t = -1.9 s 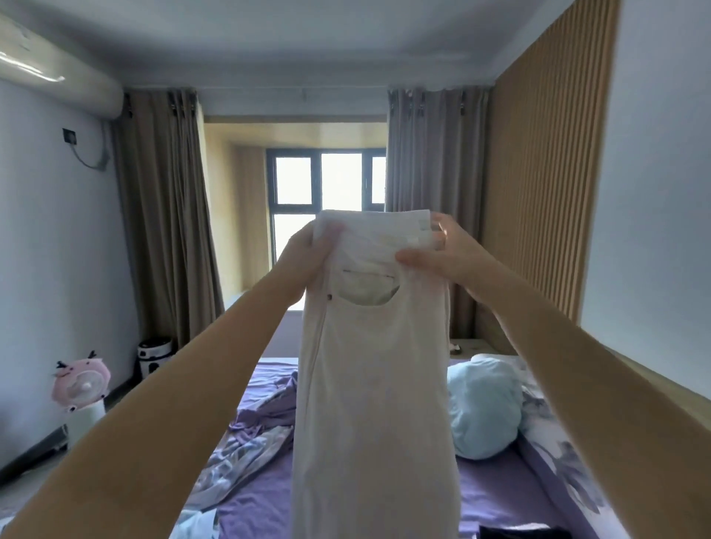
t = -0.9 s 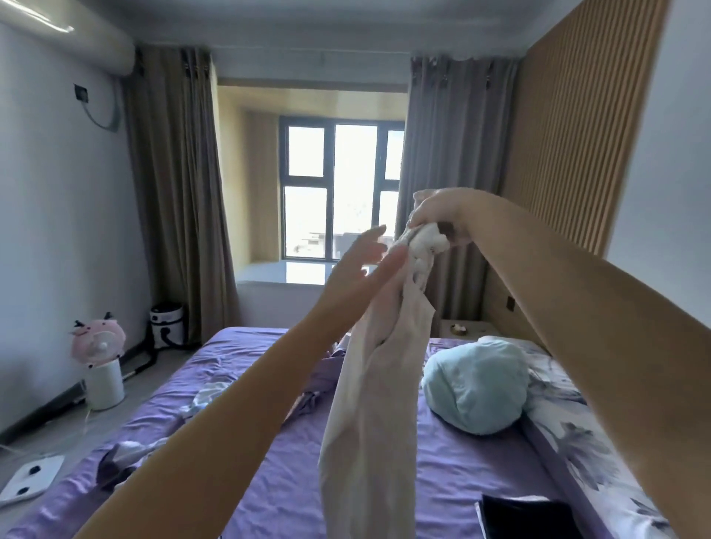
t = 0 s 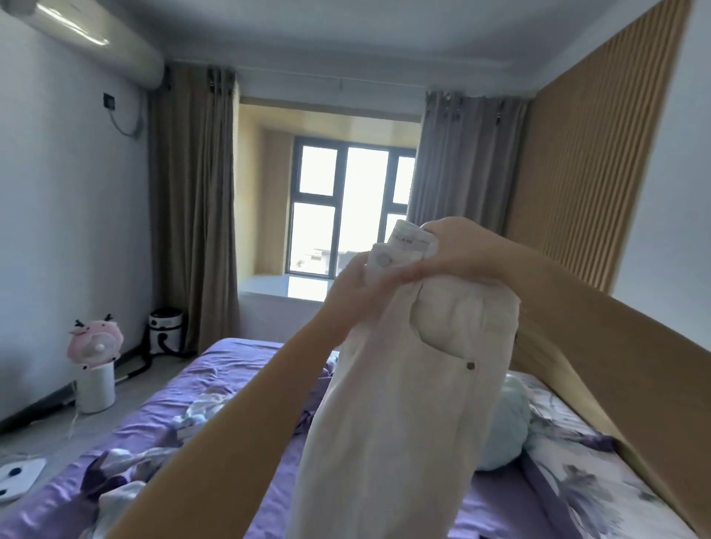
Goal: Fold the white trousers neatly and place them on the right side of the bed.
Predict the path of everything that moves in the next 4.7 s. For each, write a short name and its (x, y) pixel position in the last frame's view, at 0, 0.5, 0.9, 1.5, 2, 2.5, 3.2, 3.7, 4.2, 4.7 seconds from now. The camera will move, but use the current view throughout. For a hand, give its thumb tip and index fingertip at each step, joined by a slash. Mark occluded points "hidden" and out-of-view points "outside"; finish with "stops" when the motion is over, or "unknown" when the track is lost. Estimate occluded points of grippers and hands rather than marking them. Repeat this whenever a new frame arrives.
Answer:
white trousers: (394, 406) (384, 402) (399, 394) (407, 421) (389, 421) outside outside outside outside outside
left hand: (406, 266)/(400, 267) (296, 409)/(305, 441) (341, 377)/(367, 390) (338, 371)/(329, 379) (310, 343)/(288, 357) (292, 526)/(270, 515) outside outside outside outside
right hand: (396, 277)/(423, 264) (381, 263)/(410, 250) (400, 248)/(415, 234) (450, 276)/(475, 269) (474, 297)/(493, 305) (435, 502)/(445, 501) outside outside outside outside

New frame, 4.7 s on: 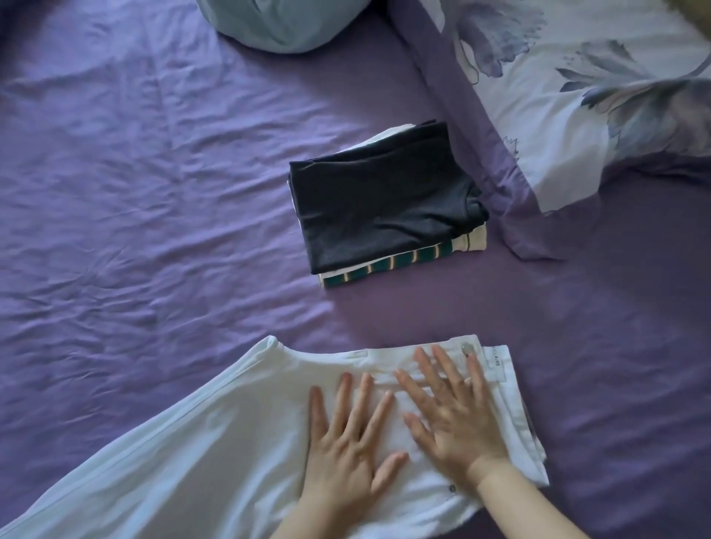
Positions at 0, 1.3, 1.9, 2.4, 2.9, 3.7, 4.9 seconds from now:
white trousers: (272, 450) outside outside outside outside outside (163, 502)
left hand: (396, 448)/(380, 393) outside/(28, 507) (25, 530)/(46, 523) outside outside outside (57, 449)/(55, 427)
right hand: (407, 406)/(398, 365) (84, 506)/(74, 501) (83, 511)/(72, 519) (99, 475)/(79, 488) outside outside (165, 393)/(187, 375)

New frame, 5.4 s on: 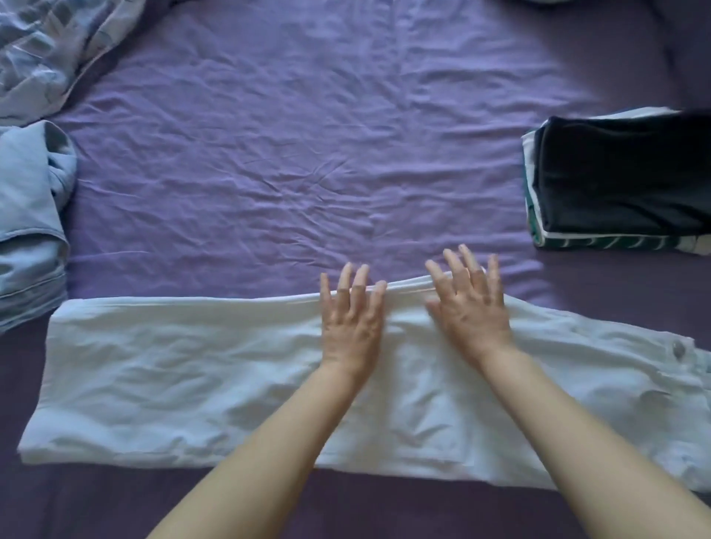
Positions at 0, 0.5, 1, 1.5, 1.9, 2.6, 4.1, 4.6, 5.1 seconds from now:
white trousers: (400, 383) (400, 383) (400, 383) (312, 389) (308, 402) (489, 404) (500, 403) (501, 429) (645, 496)
left hand: (373, 312)/(375, 289) (373, 410)/(365, 362) (212, 439)/(188, 402) (82, 425)/(46, 458) (95, 416)/(84, 399) (355, 469)/(376, 419) (354, 389)/(339, 345) (302, 378)/(291, 356) (508, 415)/(512, 385)
right hand: (430, 302)/(437, 271) (402, 411)/(406, 367) (273, 515)/(253, 459) (171, 492)/(144, 437) (143, 467)/(152, 432) (390, 402)/(418, 367) (394, 389)/(408, 350) (380, 412)/(403, 369) (484, 469)/(499, 376)

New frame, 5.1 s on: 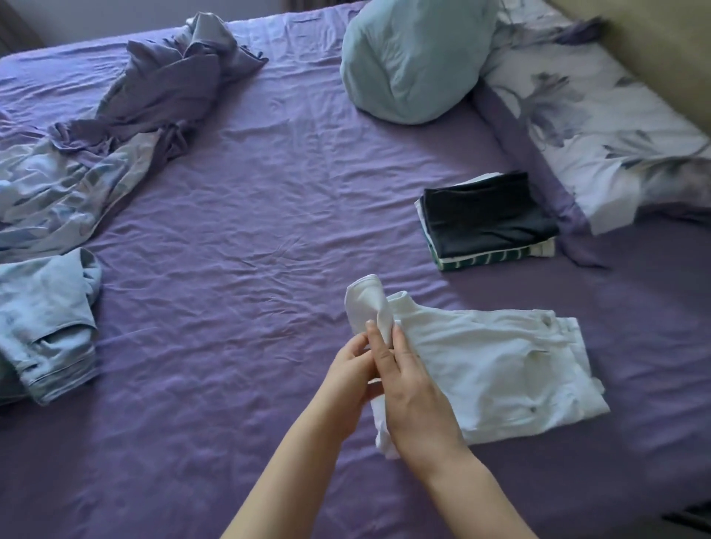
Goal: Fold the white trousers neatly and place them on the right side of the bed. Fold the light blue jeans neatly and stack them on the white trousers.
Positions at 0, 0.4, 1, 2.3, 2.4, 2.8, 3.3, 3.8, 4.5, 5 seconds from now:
white trousers: (472, 372) (514, 361) (508, 365) (544, 337) (558, 330) (578, 319) (578, 319) (578, 319) (578, 319) hidden
left hand: (397, 349)/(402, 337) (509, 348)/(515, 301) (525, 374)/(500, 340) (463, 346)/(463, 314) (480, 335)/(480, 303) (551, 360)/(540, 323) (548, 375)/(535, 335) (416, 409)/(415, 383) (85, 361)/(91, 352) outside
right hand: (393, 387)/(372, 317) (554, 397)/(523, 323) (581, 369)/(565, 343) (616, 321)/(601, 288) (634, 310)/(618, 277) (593, 331)/(598, 309) (567, 335)/(573, 313) (483, 384)/(479, 347) (108, 345)/(132, 328) outside/(7, 348)

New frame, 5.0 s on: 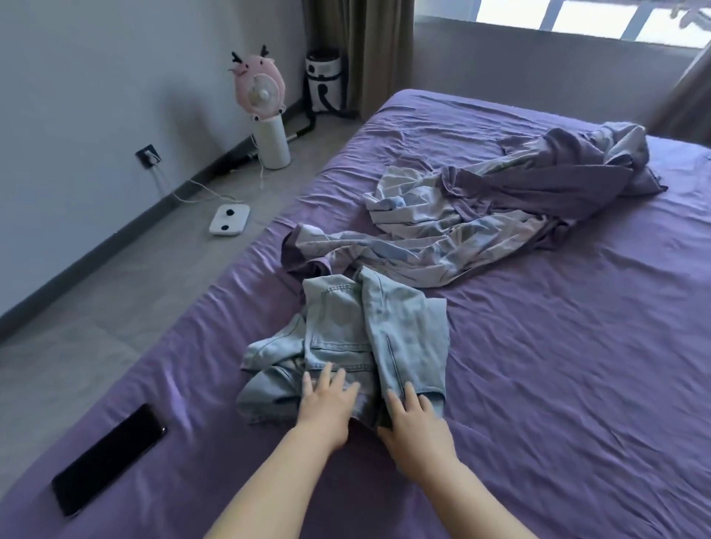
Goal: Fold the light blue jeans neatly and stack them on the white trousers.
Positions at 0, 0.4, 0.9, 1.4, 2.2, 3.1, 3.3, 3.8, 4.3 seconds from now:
light blue jeans: (355, 345) (355, 354) (389, 360) outside hidden hidden hidden hidden hidden
left hand: (337, 414)/(354, 374) (325, 400)/(345, 367) (369, 279)/(390, 241) unknown
right hand: (379, 424)/(390, 385) (440, 417)/(400, 361) (631, 447)/(602, 393) unknown

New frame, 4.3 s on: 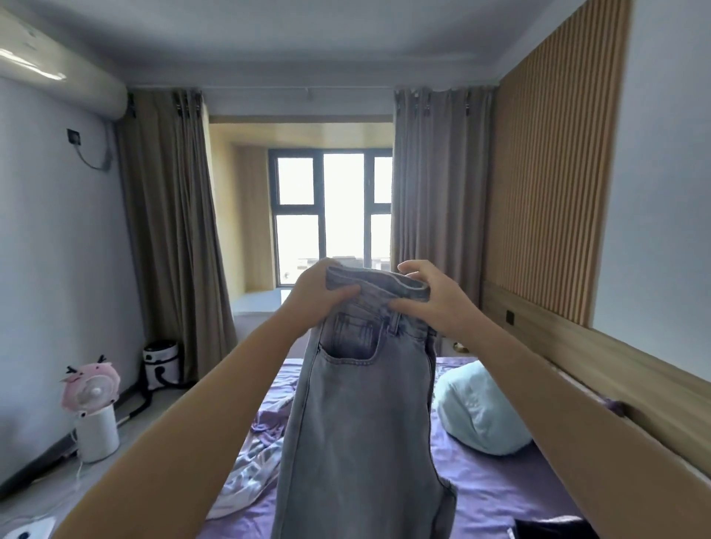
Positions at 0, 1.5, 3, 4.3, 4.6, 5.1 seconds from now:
light blue jeans: (361, 428) (346, 383) outside outside outside outside
left hand: (359, 285)/(349, 276) (326, 246)/(325, 243) (333, 500)/(331, 476) outside outside outside
right hand: (387, 305)/(396, 269) (369, 262)/(373, 256) (403, 509)/(398, 470) outside outside outside

